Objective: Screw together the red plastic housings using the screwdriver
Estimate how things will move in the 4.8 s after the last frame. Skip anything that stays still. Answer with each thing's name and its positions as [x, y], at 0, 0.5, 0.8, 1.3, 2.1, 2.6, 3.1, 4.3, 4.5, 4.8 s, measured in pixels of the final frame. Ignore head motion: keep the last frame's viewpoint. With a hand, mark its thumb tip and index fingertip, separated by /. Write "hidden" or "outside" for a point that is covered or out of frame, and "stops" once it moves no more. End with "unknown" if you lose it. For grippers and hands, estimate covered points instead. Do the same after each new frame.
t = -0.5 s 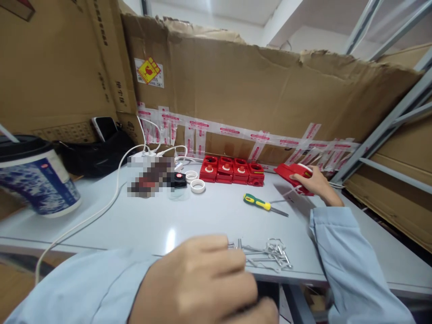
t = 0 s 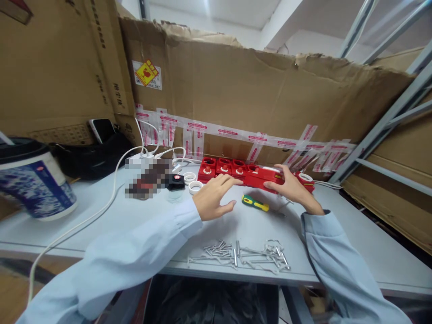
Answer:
red plastic housing with white ring: [271, 180] [242, 193] [232, 184] [223, 184] [220, 184] [220, 185] [220, 187] [224, 206] [223, 206] [226, 212]
green and yellow screwdriver: [264, 207] [264, 207] [264, 207] [264, 207] [264, 207] [264, 207] [264, 207] [256, 186] [265, 176] [259, 179]
bent metal wire clip: [283, 202] [280, 209] [278, 216] [281, 216] [281, 195] [271, 237] [261, 246] [256, 251] hidden hidden
left hand: [235, 201]/[244, 185] [235, 207]/[244, 182] [229, 197]/[231, 171] [221, 197]/[223, 172] [218, 197]/[220, 172] [218, 197]/[220, 174] [219, 199]/[220, 175] [227, 219]/[234, 188] [226, 216]/[228, 187] [225, 223]/[232, 196]
right hand: [264, 182]/[274, 166] [242, 197]/[246, 175] [251, 189]/[255, 192] [289, 202]/[289, 197] [307, 197]/[305, 195] [296, 237]/[293, 236] [290, 244]/[284, 241] [257, 193]/[253, 185] [261, 175]/[265, 163] [259, 171]/[268, 158]

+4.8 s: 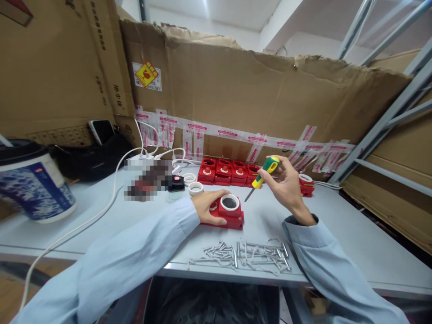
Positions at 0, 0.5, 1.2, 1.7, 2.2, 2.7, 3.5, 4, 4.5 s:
green and yellow screwdriver: [259, 180] [253, 182] [247, 180] [245, 185] [246, 185] stops
right hand: [259, 172]/[267, 159] [255, 174]/[261, 163] [239, 165]/[253, 164] [245, 170]/[243, 171] [240, 166]/[250, 167] [243, 163]/[249, 163] [248, 176]/[239, 169] [247, 178]/[242, 166] [244, 175]/[244, 164]

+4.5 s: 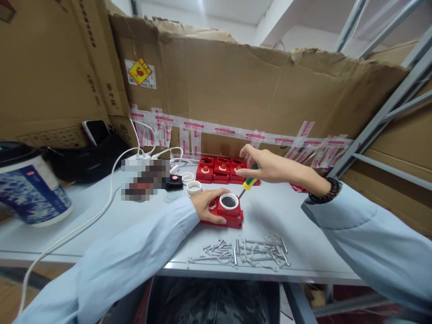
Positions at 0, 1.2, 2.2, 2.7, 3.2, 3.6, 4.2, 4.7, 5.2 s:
green and yellow screwdriver: [248, 184] [245, 180] [257, 167] [260, 175] [264, 177] [254, 191] [251, 193] [247, 195] [248, 195]
left hand: [226, 224]/[233, 196] [225, 223]/[233, 196] [233, 204]/[236, 184] [224, 209]/[222, 207] [232, 223]/[231, 212] [228, 223]/[234, 192] stops
right hand: [242, 172]/[242, 161] [242, 174]/[242, 162] [263, 158]/[262, 141] [268, 157]/[274, 147] [269, 161]/[274, 154] [254, 175]/[257, 166] [250, 177]/[257, 170] [241, 178]/[253, 177] [241, 176]/[263, 184]

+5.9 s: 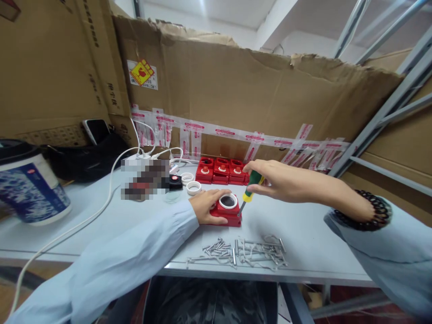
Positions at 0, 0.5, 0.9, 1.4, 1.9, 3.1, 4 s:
green and yellow screwdriver: [248, 194] [248, 196] [247, 196] [246, 193] [244, 186] [248, 190] [248, 192]
left hand: [227, 223]/[231, 193] [227, 223]/[232, 193] [227, 224]/[232, 193] [227, 223]/[232, 193] [252, 198]/[248, 185] [250, 202]/[249, 189] [240, 219]/[239, 211]
right hand: [250, 184]/[251, 182] [245, 179]/[243, 175] [247, 186]/[238, 172] [245, 182]/[246, 180] [244, 184]/[245, 179] [246, 182]/[242, 173] [251, 182]/[250, 176]

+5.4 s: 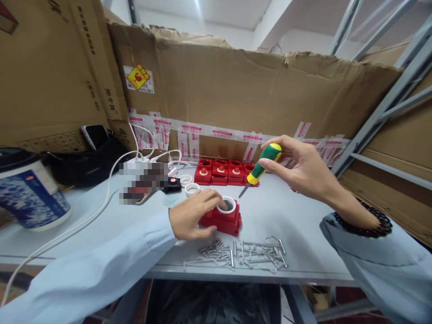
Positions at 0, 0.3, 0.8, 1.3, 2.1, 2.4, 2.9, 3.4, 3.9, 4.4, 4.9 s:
red plastic housing with white ring: [223, 218] [223, 212] [228, 210] stops
green and yellow screwdriver: [255, 175] [250, 173] [224, 177] [220, 179] [217, 180] [222, 180] [217, 181] stops
left hand: [213, 229]/[226, 213] [212, 224]/[220, 189] [220, 227]/[218, 184] [220, 228]/[219, 185] [219, 228]/[218, 187] [219, 228]/[220, 186] [219, 228]/[219, 188] [219, 228]/[220, 192] [217, 201]/[219, 175] [222, 185]/[220, 177] [223, 186]/[221, 177]
right hand: [262, 161]/[263, 154] [258, 158]/[260, 152] [228, 166]/[231, 160] [220, 167]/[225, 163] [214, 167]/[225, 168] [225, 166]/[232, 168] [218, 171]/[217, 166] [210, 165]/[208, 157] [211, 168]/[213, 162] stops

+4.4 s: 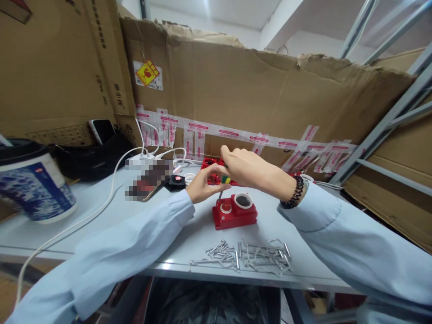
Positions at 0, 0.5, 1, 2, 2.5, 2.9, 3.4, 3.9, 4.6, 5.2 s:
green and yellow screwdriver: [224, 182] [224, 182] [224, 181] [222, 180] [223, 181] [224, 181] [222, 179] [224, 182] [252, 158] [243, 186]
left hand: [230, 186]/[228, 178] [230, 187]/[228, 178] [228, 184]/[227, 181] [230, 186]/[225, 175] [229, 189]/[227, 176] [229, 188]/[228, 179] [228, 188]/[226, 182] [219, 201]/[221, 201] [227, 233]/[222, 228] [220, 209]/[225, 189]
right hand: [218, 167]/[226, 161] [217, 168]/[224, 163] [218, 171]/[222, 165] [220, 172]/[223, 168] [223, 173]/[218, 165] [224, 174]/[219, 162] [222, 178]/[219, 164] [222, 177]/[222, 160] [258, 142]/[266, 125] [245, 172]/[247, 158]

